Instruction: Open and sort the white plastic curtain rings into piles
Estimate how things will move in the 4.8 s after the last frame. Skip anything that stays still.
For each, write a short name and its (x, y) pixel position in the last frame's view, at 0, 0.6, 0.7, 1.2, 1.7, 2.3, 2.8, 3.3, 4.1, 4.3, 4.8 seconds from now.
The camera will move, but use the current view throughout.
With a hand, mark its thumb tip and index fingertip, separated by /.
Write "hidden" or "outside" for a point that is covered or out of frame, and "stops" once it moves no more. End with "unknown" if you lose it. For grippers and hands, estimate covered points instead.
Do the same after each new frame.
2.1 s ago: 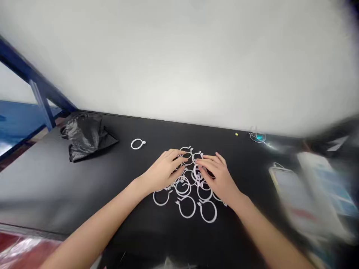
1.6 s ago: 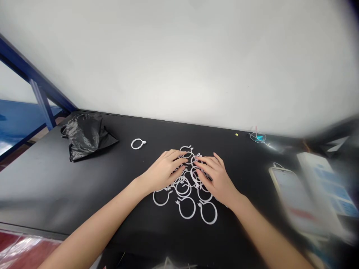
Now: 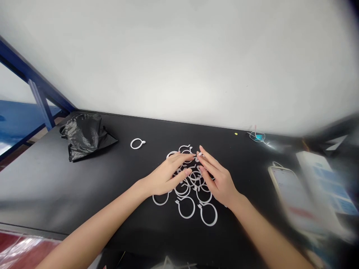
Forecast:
white plastic curtain ring: hidden (190, 167) (191, 168) (193, 171) (186, 173) (144, 142) (142, 143) (144, 144) (146, 147) stops
left hand: (190, 171)/(198, 157) (185, 159)/(187, 156) (188, 162)/(189, 158) (192, 165)/(192, 162) (191, 172)/(187, 166) (155, 144)/(148, 139) (150, 142)/(147, 139) (160, 145)/(162, 142) (176, 160)/(171, 164) (175, 156)/(173, 159) (181, 160)/(185, 158)
right hand: (203, 170)/(197, 154) (200, 176)/(198, 168) (202, 176)/(199, 172) (204, 178)/(201, 175) (200, 182)/(198, 172) (213, 172)/(211, 164) (212, 171)/(209, 165) (210, 170)/(207, 164) (211, 170)/(207, 165) (211, 170)/(207, 165) (196, 179)/(194, 170)

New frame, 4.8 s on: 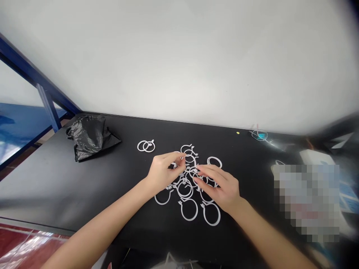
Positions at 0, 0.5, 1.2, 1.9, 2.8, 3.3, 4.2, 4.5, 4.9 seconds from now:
white plastic curtain ring: (179, 162) (190, 174) (182, 166) (149, 140) stops
white plastic curtain ring: hidden hidden hidden (174, 158) (181, 161) (183, 164) (188, 172) (190, 171) (191, 171)
left hand: (183, 159)/(187, 157) (196, 186)/(196, 164) (191, 177)/(187, 159) (154, 140)/(152, 136) (173, 158)/(185, 155) (180, 164)/(187, 165) (193, 175)/(192, 176) (196, 179)/(194, 171) (197, 182)/(198, 167)
right hand: (198, 177)/(196, 168) (201, 176)/(198, 176) (208, 171)/(209, 169) (205, 171)/(202, 173) (204, 172)/(202, 173) (204, 171)/(202, 173) (202, 174)/(198, 169) (201, 175)/(196, 170) (203, 176)/(196, 173)

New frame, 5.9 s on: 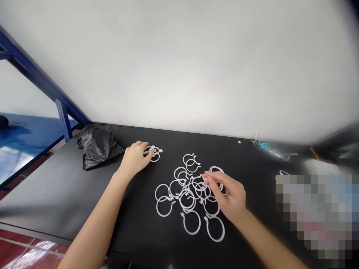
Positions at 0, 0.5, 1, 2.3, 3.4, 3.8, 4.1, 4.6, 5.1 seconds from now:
white plastic curtain ring: (191, 166) (191, 166) (190, 169) (193, 184) (156, 148) (152, 152) stops
white plastic curtain ring: (188, 160) (188, 160) (188, 160) (185, 162) (184, 162) (184, 162) (184, 162) (185, 166) (186, 168)
left hand: (153, 149)/(149, 145) (184, 170)/(190, 165) (193, 180)/(193, 170) (200, 193)/(199, 181) (161, 150)/(161, 143) (156, 153)/(152, 148) (166, 154)/(164, 146) (184, 171)/(187, 170) (189, 175)/(190, 166)

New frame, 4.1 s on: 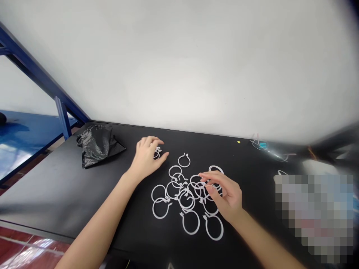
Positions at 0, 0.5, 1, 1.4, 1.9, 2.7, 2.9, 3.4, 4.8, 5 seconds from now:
white plastic curtain ring: (184, 161) (185, 165) (185, 167) (186, 165) (187, 178) (194, 179) (193, 179) (187, 170) (149, 149) (149, 149)
left hand: (166, 153)/(164, 145) (184, 170)/(186, 169) (189, 174)/(190, 165) (186, 165)/(189, 164) (196, 181)/(200, 171) (202, 179)/(203, 177) (201, 177)/(202, 179) (198, 175)/(196, 173) (172, 170)/(179, 166) (174, 167)/(177, 169)
right hand: (207, 185)/(202, 178) (208, 185)/(201, 178) (207, 183)/(201, 176) (208, 179)/(203, 174) (199, 189)/(201, 176) (203, 179)/(201, 178) (204, 180)/(200, 177) (204, 177)/(200, 171) (210, 171)/(204, 172) (210, 171)/(204, 172)

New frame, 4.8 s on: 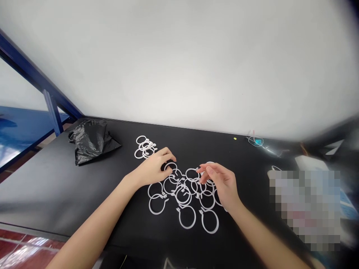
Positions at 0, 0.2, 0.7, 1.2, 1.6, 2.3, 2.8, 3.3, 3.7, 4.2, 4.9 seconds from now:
white plastic curtain ring: (171, 169) (172, 168) (178, 172) (189, 174) (189, 177) (173, 164) (149, 146) stops
white plastic curtain ring: hidden hidden hidden hidden hidden hidden (177, 177) (177, 177) (177, 177) (179, 168) (191, 173)
white plastic curtain ring: hidden hidden hidden hidden hidden (172, 186) (172, 186) (172, 186) (172, 186) (172, 176) (189, 174)
left hand: (169, 166)/(176, 163) (171, 163)/(174, 165) (187, 170)/(188, 172) (187, 166)/(189, 169) (193, 175)/(190, 175) (185, 170)/(174, 161) (158, 145)/(150, 144) (156, 146)/(152, 141) (175, 171)/(183, 166) (177, 161)/(181, 163) (190, 176)/(190, 168)
right hand: (207, 167)/(201, 168) (207, 167)/(201, 168) (194, 184)/(188, 177) (196, 178)/(194, 177) (194, 184)/(190, 186) (196, 181)/(193, 178) (197, 180)/(193, 179) (197, 179)/(193, 179) (197, 178)/(193, 178) (196, 180)/(192, 176) (201, 177)/(195, 175)

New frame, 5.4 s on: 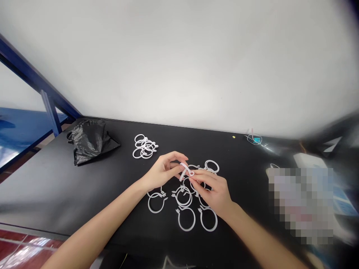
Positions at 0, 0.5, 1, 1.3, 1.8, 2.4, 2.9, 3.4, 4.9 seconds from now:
white plastic curtain ring: (186, 169) (184, 165) (182, 169) (184, 167) (189, 168) (182, 165) (183, 164) (188, 169) (144, 144)
white plastic curtain ring: (183, 173) (181, 173) (187, 172) (189, 171) (191, 177) (201, 162) (202, 172) hidden hidden
left hand: (187, 167)/(188, 161) (186, 162)/(180, 166) (188, 167)/(181, 175) (188, 165)/(191, 183) (190, 165)/(208, 175) (186, 163)/(181, 174) (186, 162)/(183, 164) (190, 171)/(182, 170) (145, 142)/(147, 139)
right hand: (194, 178)/(189, 181) (194, 177)/(190, 173) (194, 177)/(190, 171) (191, 179)/(189, 170) (188, 184)/(196, 161) (201, 171)/(203, 165) (197, 172)/(195, 173) (195, 171)/(193, 169) (207, 161)/(202, 160)

